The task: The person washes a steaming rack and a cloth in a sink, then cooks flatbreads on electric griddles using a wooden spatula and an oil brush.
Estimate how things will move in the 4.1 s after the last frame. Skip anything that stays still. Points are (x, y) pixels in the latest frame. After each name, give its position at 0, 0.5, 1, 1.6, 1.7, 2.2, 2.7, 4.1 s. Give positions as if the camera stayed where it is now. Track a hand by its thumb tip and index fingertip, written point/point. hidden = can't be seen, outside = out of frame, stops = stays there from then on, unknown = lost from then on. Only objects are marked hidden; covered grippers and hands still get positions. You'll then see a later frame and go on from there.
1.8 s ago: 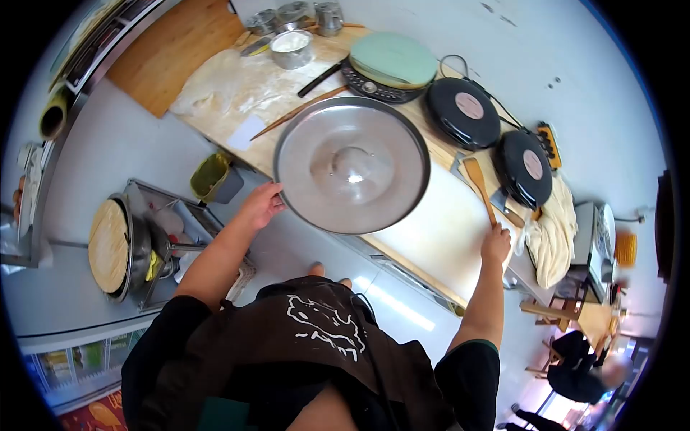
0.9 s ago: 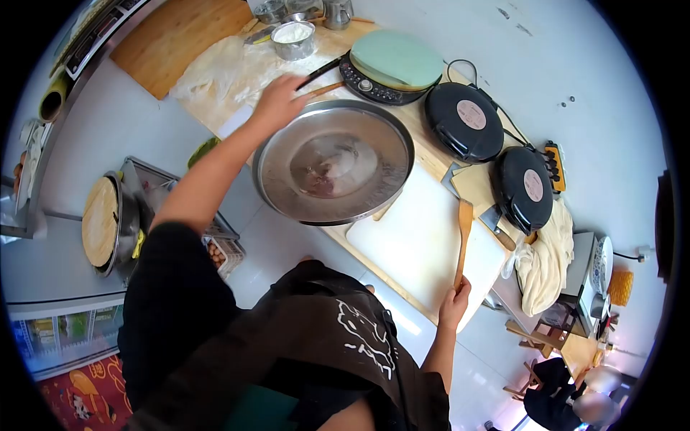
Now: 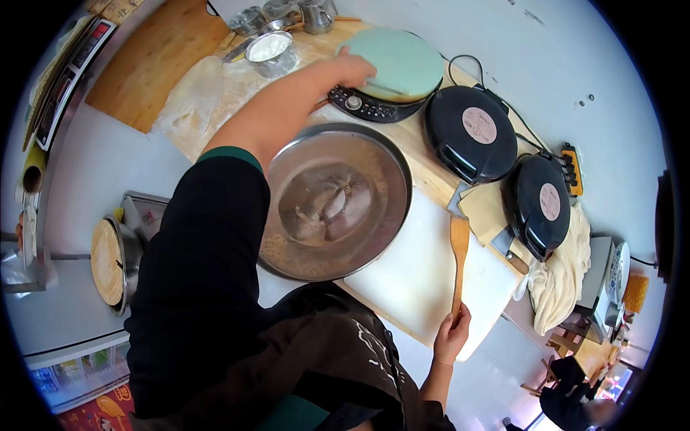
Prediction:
wooden spatula: (459, 263) (460, 256) (465, 264) (465, 273) (468, 275) (513, 333) (540, 340) (579, 274)
mint green griddle lid: (395, 62) (397, 46) (389, 63) stops
black griddle lid with pink label: (541, 204) (541, 204) (541, 204) (541, 204) (541, 204) (541, 204) (550, 201) (578, 166)
left hand: (361, 85)/(369, 80) (380, 29)/(382, 24) (376, 113)/(386, 110) (388, 119)/(389, 117) (388, 123)/(385, 121) (528, 242)/(533, 233) (550, 245)/(551, 237) (616, 172)/(612, 162)
right hand: (452, 315)/(461, 304) (455, 311)/(464, 299) (457, 317)/(467, 305) (458, 324)/(467, 312) (460, 327)/(469, 314) (478, 365)/(488, 357) (507, 366)/(519, 357) (585, 293)/(586, 280)

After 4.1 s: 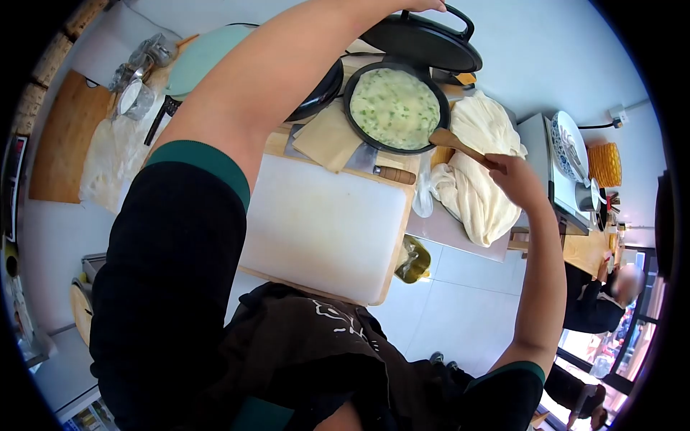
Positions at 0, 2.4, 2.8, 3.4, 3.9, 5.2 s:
wooden spatula: (464, 149) hidden (428, 156) (411, 124) (436, 119) (421, 141)
yellowish scallion flatbread: (395, 108) (395, 108) (395, 108) (390, 102) (441, 81) (394, 107)

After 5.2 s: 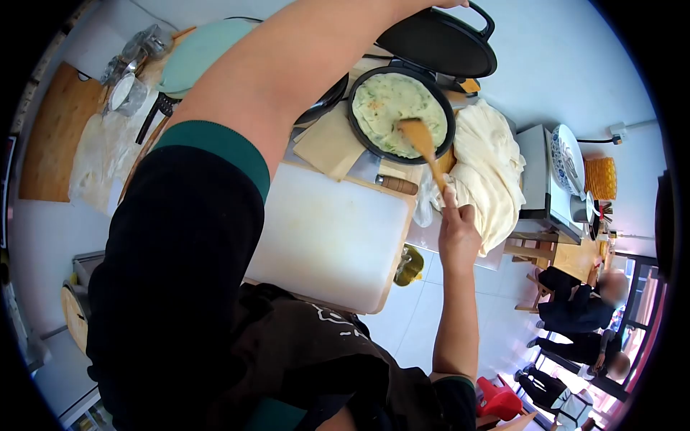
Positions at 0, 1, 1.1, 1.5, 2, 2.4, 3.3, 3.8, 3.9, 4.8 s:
wooden spatula: (429, 155) (464, 53) (466, 53) (410, 121) (386, 173) (383, 187) (352, 183) (302, 227) (296, 231) (299, 240)
black griddle lid with pink label: (438, 42) (433, 19) stops
black griddle lid with pink label: (330, 97) (330, 97) (330, 97) (330, 97) (285, 78) (296, 41) (286, 76) (280, 72) stops
left hand: (468, 5)/outside outside outside (83, 130)/(75, 115) (264, 127)/(266, 119) (263, 40)/(266, 32) (261, 127)/(266, 121) (97, 143)/(101, 142) (99, 152)/(101, 152) (118, 82)/(123, 89)
right hand: (448, 213)/(449, 193) (476, 99)/(479, 87) (478, 96)/(480, 85) (438, 183)/(438, 162) (403, 241)/(407, 221) (394, 251)/(398, 234) (375, 239)/(376, 218) (310, 279)/(320, 262) (299, 282)/(310, 266) (245, 299)/(258, 293)

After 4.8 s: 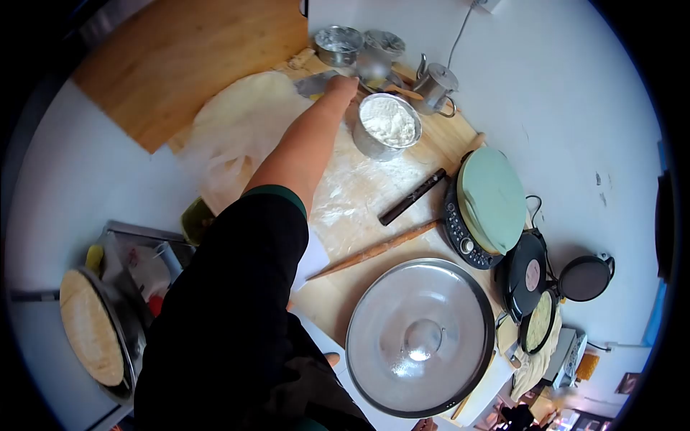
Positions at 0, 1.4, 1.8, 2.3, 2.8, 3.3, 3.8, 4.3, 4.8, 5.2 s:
small steel oil bowl: (374, 71) (452, 117) (520, 364) (533, 364) (545, 339) (549, 320) (554, 321) (553, 336) (548, 347) (546, 357)
wooden-handled oil brush: (401, 91) (488, 162) (519, 387) (550, 373) (554, 349) (560, 329) (547, 337) (549, 334) (533, 338) (537, 333)
left hand: (360, 78)/(354, 92) (440, 117)/(441, 122) (513, 377)/(511, 373) (533, 370)/(530, 368) (545, 346)/(541, 343) (549, 331)/(546, 326) (555, 333)/(550, 330) (551, 350)/(547, 345) (546, 360)/(541, 356) (545, 371)/(541, 364)
right hand: (422, 419)/(431, 414) (487, 417)/(498, 407) (510, 424)/(530, 413) (544, 408)/(549, 399) (552, 377)/(554, 369) (560, 351)/(563, 343) (550, 356)/(552, 349) (550, 349)/(547, 349) (535, 352)/(536, 345) (548, 346)/(543, 349)

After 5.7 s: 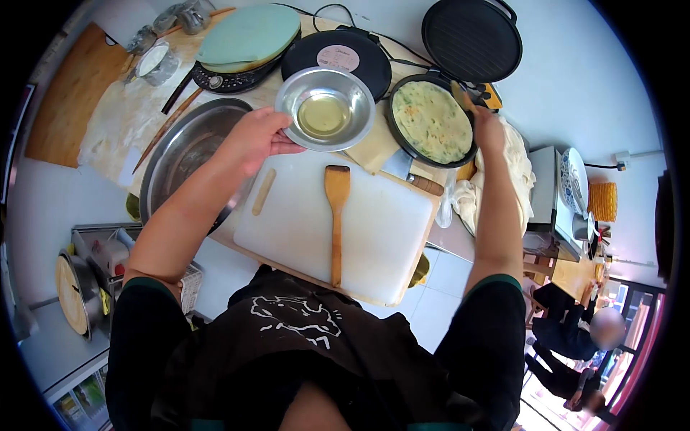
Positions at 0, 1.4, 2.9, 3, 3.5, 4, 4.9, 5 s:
wooden spatula: (336, 221) (336, 221) (336, 221) (336, 221) (339, 221) (464, 184) (511, 220) (515, 223)
small steel oil bowl: (325, 109) (64, 165) (151, 44) stops
wooden-handled oil brush: (464, 98) (69, 156) (168, 31) stops
left hand: (291, 119)/(295, 122) (75, 164)/(80, 161) (118, 61)/(120, 62) (113, 60)/(116, 61) (142, 18)/(152, 12) outside unknown
right hand: (477, 112)/(477, 107) (317, 252)/(331, 241) (315, 284)/(335, 275) (323, 279)/(344, 269) (347, 275)/(354, 265) (464, 234)/(469, 216) unknown

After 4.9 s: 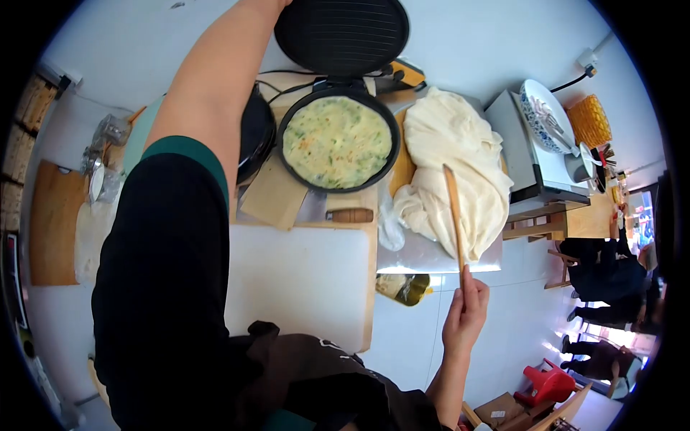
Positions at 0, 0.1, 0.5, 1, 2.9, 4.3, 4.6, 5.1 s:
wooden spatula: (452, 226) (462, 226) (439, 279) (375, 355) (238, 162) (227, 165) (201, 128) (237, 146)
black griddle lid with pink label: (341, 33) (342, 34) (335, 128) (329, 133) stops
black griddle lid with pink label: (254, 131) (254, 131) (254, 131) (254, 131) (220, 55) (201, 48) stops
pale white scallion flatbread: hidden hidden hidden hidden (185, 156) (201, 142) (157, 112) (193, 153)

